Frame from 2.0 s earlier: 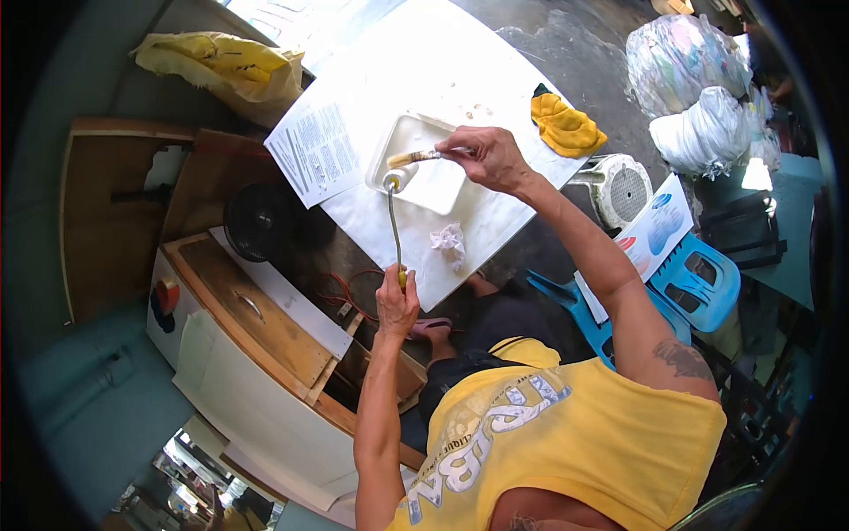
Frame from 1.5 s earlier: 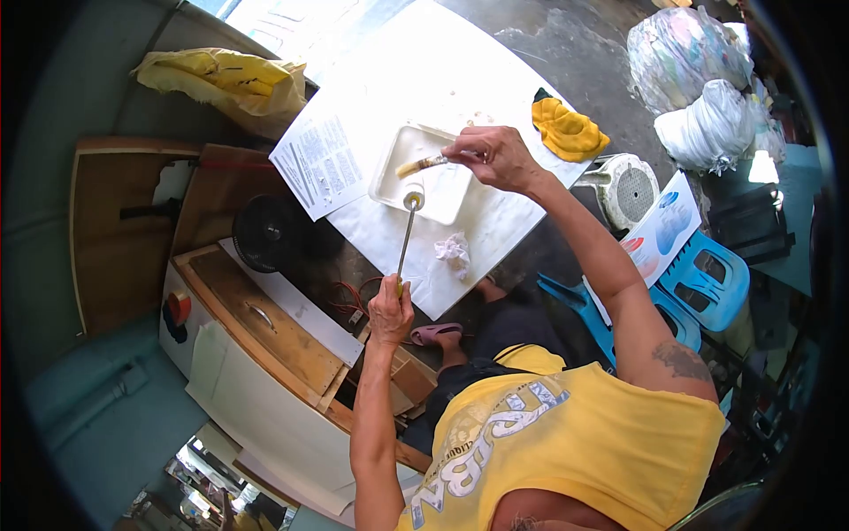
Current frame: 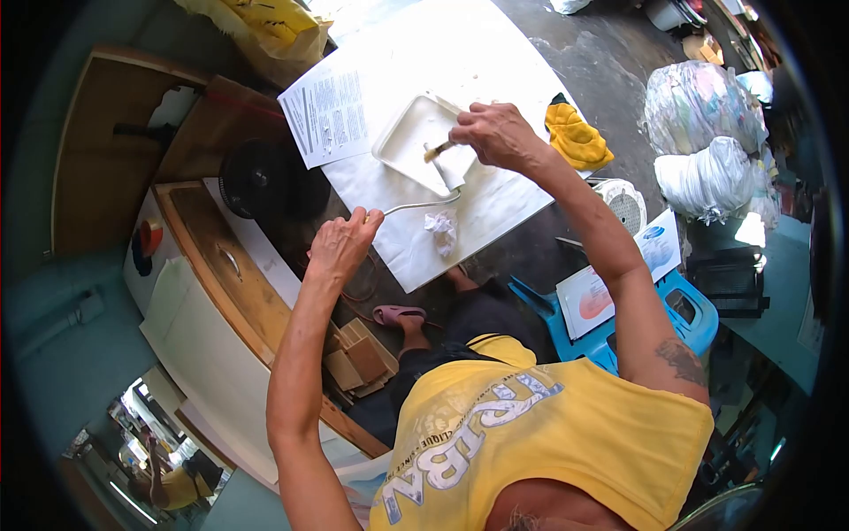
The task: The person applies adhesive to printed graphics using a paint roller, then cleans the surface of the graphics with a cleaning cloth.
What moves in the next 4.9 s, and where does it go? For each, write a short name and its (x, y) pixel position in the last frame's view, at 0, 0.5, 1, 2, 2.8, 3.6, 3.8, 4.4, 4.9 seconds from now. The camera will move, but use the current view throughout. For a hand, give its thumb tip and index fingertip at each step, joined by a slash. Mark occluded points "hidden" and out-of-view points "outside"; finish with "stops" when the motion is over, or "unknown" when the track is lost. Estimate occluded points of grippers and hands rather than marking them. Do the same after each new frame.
small white paint roller with yellow and red handle: (409, 206) (402, 170) (386, 170) (391, 166) (388, 173) (412, 196) (411, 197) (421, 216) (426, 216)
small paintbrush: (450, 143) (483, 90) (421, 140) (427, 137) (451, 140) (449, 110) (450, 107) (445, 103) (354, 112)
left hand: (360, 230)/(369, 220) (382, 210)/(377, 199) (406, 180)/(405, 192) (414, 177)/(408, 191) (404, 188)/(404, 205) (397, 238)/(382, 237) (397, 241)/(383, 240) (404, 256)/(392, 251) (411, 252)/(399, 250)
right hand: (471, 134)/(461, 137) (506, 104)/(500, 96) (446, 161)/(433, 141) (448, 157)/(438, 144) (473, 147)/(466, 142) (471, 109)/(453, 109) (475, 104)/(461, 103) (468, 102)/(465, 98) (363, 101)/(359, 102)

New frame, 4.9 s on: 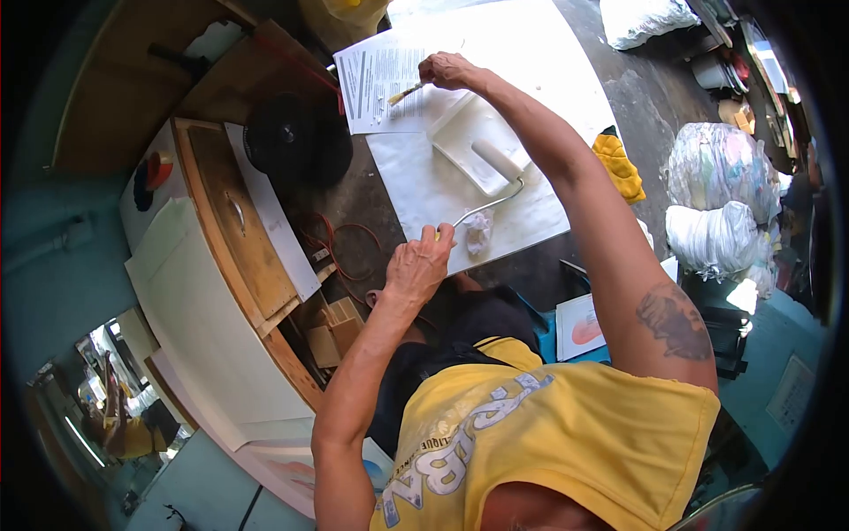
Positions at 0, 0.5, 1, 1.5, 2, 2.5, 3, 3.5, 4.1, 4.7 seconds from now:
small white paint roller with yellow and red handle: (476, 210) (502, 185) (521, 191) (541, 199) (528, 184) (528, 181) (567, 186) (544, 188) (281, 235) (206, 339)
left hand: (453, 243)/(441, 237) (488, 226)/(475, 223) (540, 233)/(544, 239) (458, 191)/(451, 187) (459, 170)/(455, 166) (440, 179)/(439, 174) (302, 480)/(279, 471) unknown
right hand: (426, 81)/(421, 80) (560, 165)/(559, 164) (541, 271)/(533, 259) (569, 219)/(571, 208) (554, 202)/(558, 193) (561, 198)/(566, 193) (587, 228)/(569, 225) (568, 226)/(541, 232) (331, 242)/(330, 278) (214, 337)/(226, 331)

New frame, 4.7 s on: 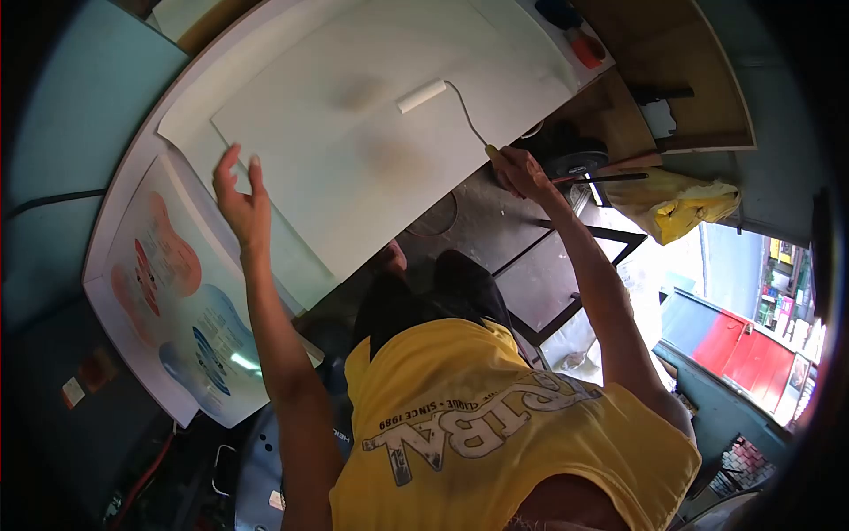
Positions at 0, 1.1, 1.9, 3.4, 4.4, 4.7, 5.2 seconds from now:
small white paint roller with yellow and red handle: (470, 123) (508, 183) (439, 148) (467, 252) (439, 271) (359, 214) (339, 209)
left hand: (256, 168)/(238, 151) (288, 203)/(271, 185) (288, 205)/(269, 185) (271, 200)/(262, 178) (265, 202)/(260, 179) stops
right hand: (493, 152)/(501, 172) (536, 218)/(539, 219) (467, 176)/(470, 175) (491, 286)/(492, 277) (462, 304)/(465, 297) (390, 255)/(394, 249) (365, 240)/(373, 238)

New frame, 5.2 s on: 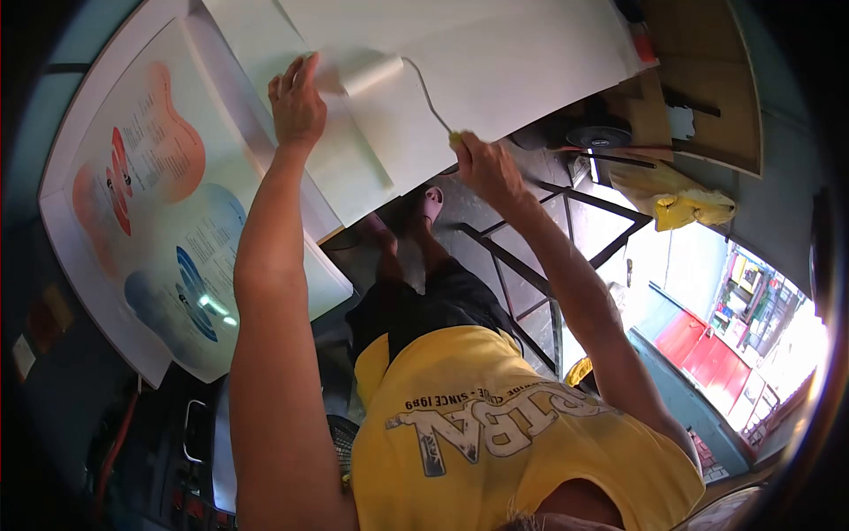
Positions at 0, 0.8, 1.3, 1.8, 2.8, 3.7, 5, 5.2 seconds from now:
small white paint roller with yellow and red handle: (431, 106) (418, 100) (436, 138) (487, 226) (539, 247) (585, 255) (599, 243) (604, 243)
left hand: (308, 87)/(315, 54) (306, 89)/(315, 56) (307, 86)/(315, 56) (306, 86)/(316, 55) (407, 113)/(417, 92) (394, 159)/(401, 134) (469, 183)/(484, 164) (502, 152)/(514, 129)
right hand: (459, 147)/(464, 148) (444, 142)/(450, 142) (458, 186)/(466, 181) (506, 276)/(510, 264) (539, 293)/(541, 287) (578, 294)/(570, 297) (597, 276)/(590, 275) (601, 277)/(592, 277)

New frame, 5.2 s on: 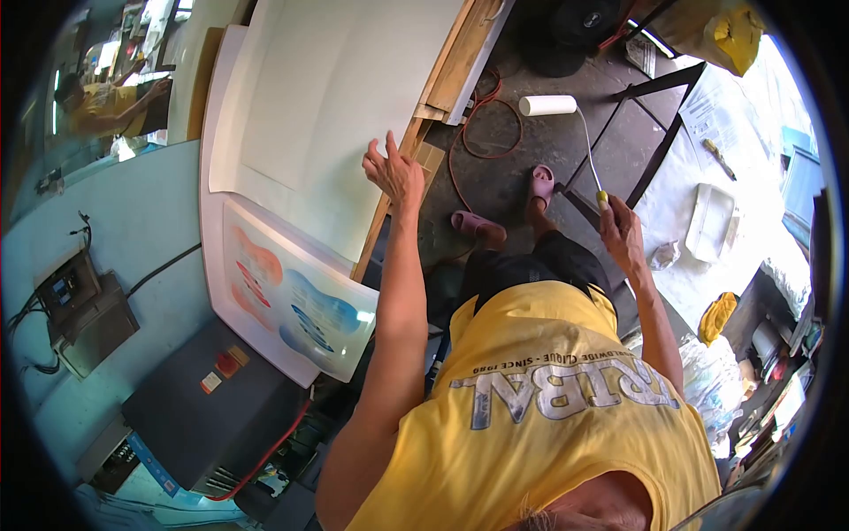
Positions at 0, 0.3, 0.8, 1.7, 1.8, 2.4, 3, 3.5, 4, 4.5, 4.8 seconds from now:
small white paint roller with yellow and red handle: (589, 155) (609, 162) (620, 169) (723, 244) (724, 241) (732, 186) (392, 34) (355, 46) (446, 66) (368, 16) (433, 31)
left hand: (398, 159)/(391, 136) (396, 144)/(389, 123) (436, 126)/(438, 109) (685, 173)/(696, 159) (684, 172)/(694, 157) (664, 157)/(667, 139) (303, 100)/(296, 83) (300, 106)/(294, 83) (304, 105)/(295, 85) (312, 80)/(300, 61) (310, 83)/(301, 63)
right hand: (603, 204)/(601, 207) (619, 208)/(615, 213) (625, 222)/(620, 221) (706, 280)/(702, 268) (707, 278)/(703, 266) (714, 233)/(707, 219) (428, 46)/(435, 44) (382, 52)/(392, 51) (482, 81)/(485, 78) (396, 18)/(407, 18) (472, 44)/(473, 40)

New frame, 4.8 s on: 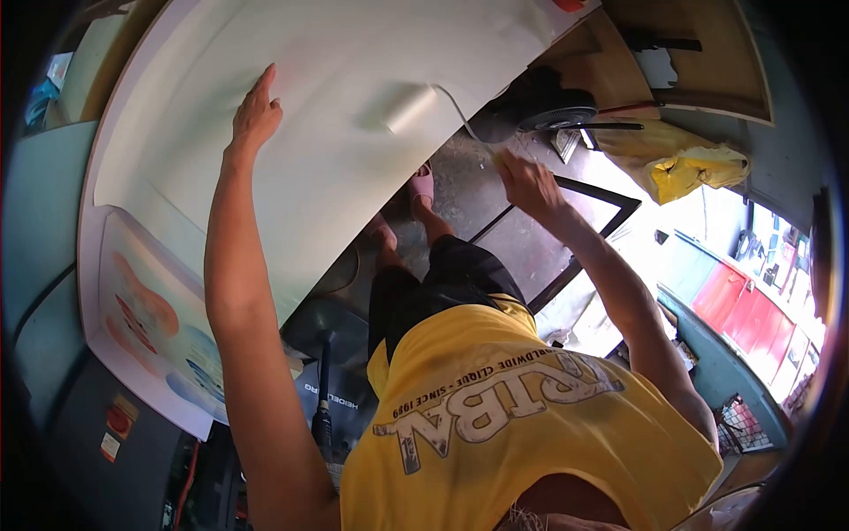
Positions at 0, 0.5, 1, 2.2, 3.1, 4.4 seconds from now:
small white paint roller with yellow and red handle: (466, 123) (463, 58) (490, 93) (559, 136) (532, 66) (518, 47)
left hand: (272, 99)/(270, 64) (281, 103)/(272, 68) (281, 104)/(272, 68) (281, 106)/(271, 65) (288, 103)/(274, 65) (292, 100)/(273, 63)
right hand: (500, 165)/(503, 160) (504, 99)/(502, 95) (525, 134)/(526, 126) (588, 169)/(589, 160) (564, 103)/(565, 98) (547, 80)/(551, 80)

